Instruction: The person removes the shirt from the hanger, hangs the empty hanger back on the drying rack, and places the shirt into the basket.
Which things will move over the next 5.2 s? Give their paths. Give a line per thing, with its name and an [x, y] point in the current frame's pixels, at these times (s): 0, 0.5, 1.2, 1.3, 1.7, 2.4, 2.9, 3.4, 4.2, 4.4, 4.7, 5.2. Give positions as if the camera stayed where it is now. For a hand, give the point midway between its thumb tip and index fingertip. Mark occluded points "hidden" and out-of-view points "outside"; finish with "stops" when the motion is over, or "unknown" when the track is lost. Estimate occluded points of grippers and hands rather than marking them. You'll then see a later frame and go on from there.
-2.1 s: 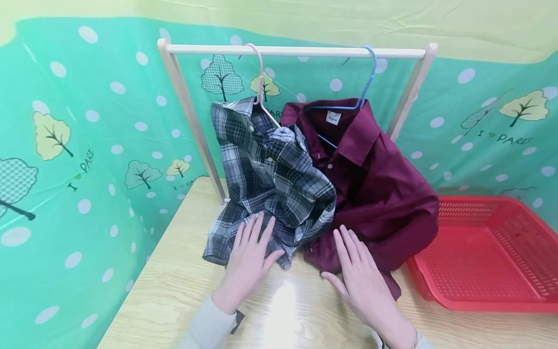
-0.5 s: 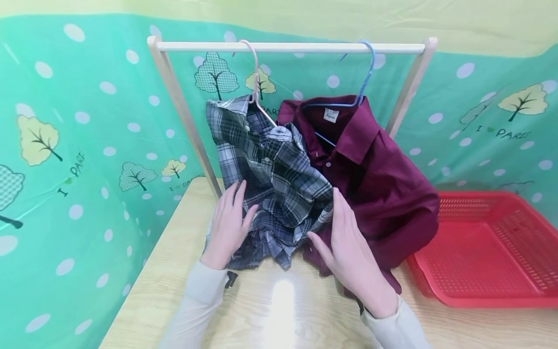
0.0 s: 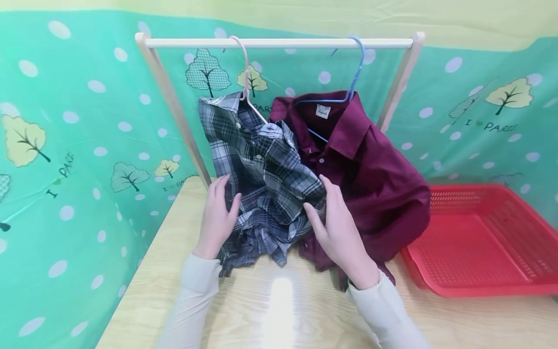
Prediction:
pink wire hanger: [250, 116] [249, 117] [250, 117] [250, 118] [250, 118] [249, 118] [250, 116] [249, 117] [251, 114] [249, 110] [253, 105] [255, 105]
left hand: [229, 184] [215, 178] [195, 169] [195, 167] [187, 162] [196, 164] stops
right hand: [311, 189] [306, 184] [308, 186] [309, 187] [308, 188] [304, 184] [305, 179] [304, 176] [313, 170] [314, 168] [318, 167] [326, 171]

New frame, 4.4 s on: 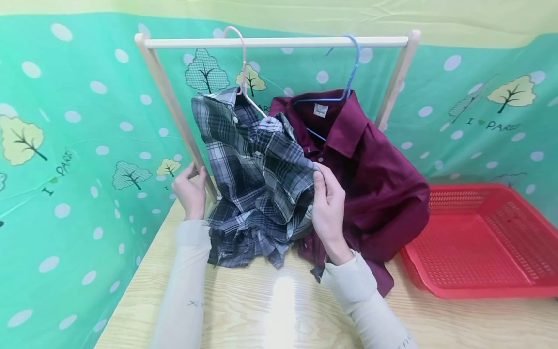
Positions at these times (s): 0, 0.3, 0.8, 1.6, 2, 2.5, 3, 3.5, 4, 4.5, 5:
gray plaid shirt: [255, 175] [258, 174] [261, 175] [261, 187] [263, 194] [267, 204] [268, 209] [268, 213] [268, 214] stops
pink wire hanger: [246, 110] [250, 105] [252, 104] [252, 126] [257, 139] [262, 159] [268, 170] [268, 178] [266, 181] [261, 185] [258, 188]
left hand: [195, 163] [195, 163] [194, 163] [193, 163] [194, 163] [194, 170] [188, 167] [180, 164] [201, 160] [226, 175] [221, 184]
right hand: [310, 167] [314, 166] [321, 170] [332, 190] [339, 195] [347, 204] [350, 209] [351, 212] [349, 212] stops

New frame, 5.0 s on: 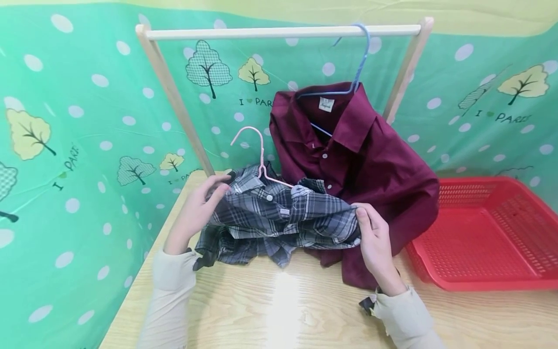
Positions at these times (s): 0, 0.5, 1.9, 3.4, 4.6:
pink wire hanger: [263, 185] [263, 185] [260, 194] [263, 199] [255, 198]
left hand: [225, 182] [237, 180] [257, 194] [257, 201] [246, 193]
right hand: [352, 209] [351, 209] [320, 196] [297, 219] [313, 226]

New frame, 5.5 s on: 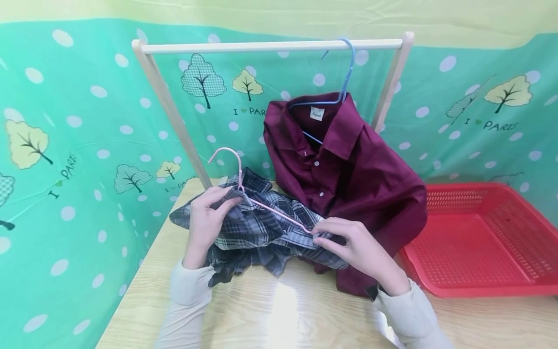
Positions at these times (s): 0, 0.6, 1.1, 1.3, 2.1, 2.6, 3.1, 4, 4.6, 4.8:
gray plaid shirt: [260, 227] [260, 228] [260, 228] [259, 229] [259, 231] [258, 231] [253, 231] [251, 234] stops
pink wire hanger: [246, 204] [245, 205] [244, 203] [244, 204] [241, 204] [239, 203] [235, 197] [236, 204] [238, 208] [239, 208]
left hand: [234, 195] [232, 195] [231, 192] [231, 192] [227, 191] [223, 190] [216, 186] [222, 193] [227, 199] [228, 200]
right hand: [312, 241] [317, 244] [322, 244] [324, 245] [331, 250] [331, 249] [327, 254] [329, 223] [308, 234] [307, 233]

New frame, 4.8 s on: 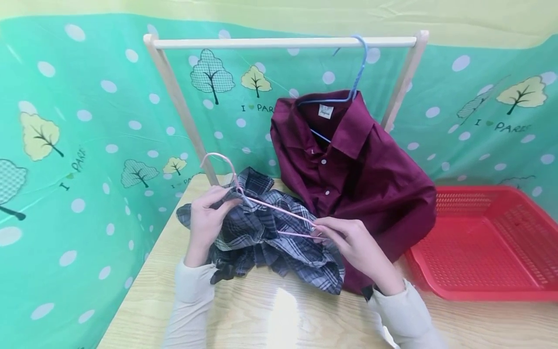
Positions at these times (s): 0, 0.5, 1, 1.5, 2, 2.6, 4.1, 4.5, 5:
pink wire hanger: [246, 205] [251, 206] [258, 203] [263, 203] [273, 204] [288, 201] [309, 195] stops
left hand: [235, 197] [233, 197] [226, 199] [223, 201] [219, 205] [206, 204] [200, 206] [194, 192] [192, 167]
right hand: [313, 231] [322, 228] [332, 226] [340, 227] [351, 228] [366, 227] [386, 229] stops

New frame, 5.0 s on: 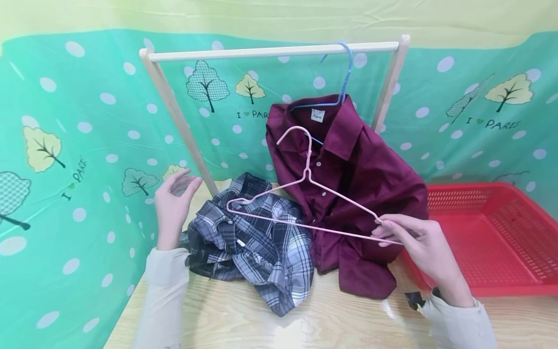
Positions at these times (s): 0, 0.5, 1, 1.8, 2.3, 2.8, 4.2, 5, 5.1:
pink wire hanger: [306, 197] [305, 198] [303, 198] [301, 197] [305, 179] [308, 158] [279, 114] [265, 124] [267, 124]
left hand: [189, 173] [184, 155] [192, 150] [194, 153] stops
right hand: [380, 228] [379, 228] [377, 228] [373, 225] [373, 216] [373, 203] [333, 163] [316, 171] [317, 172]

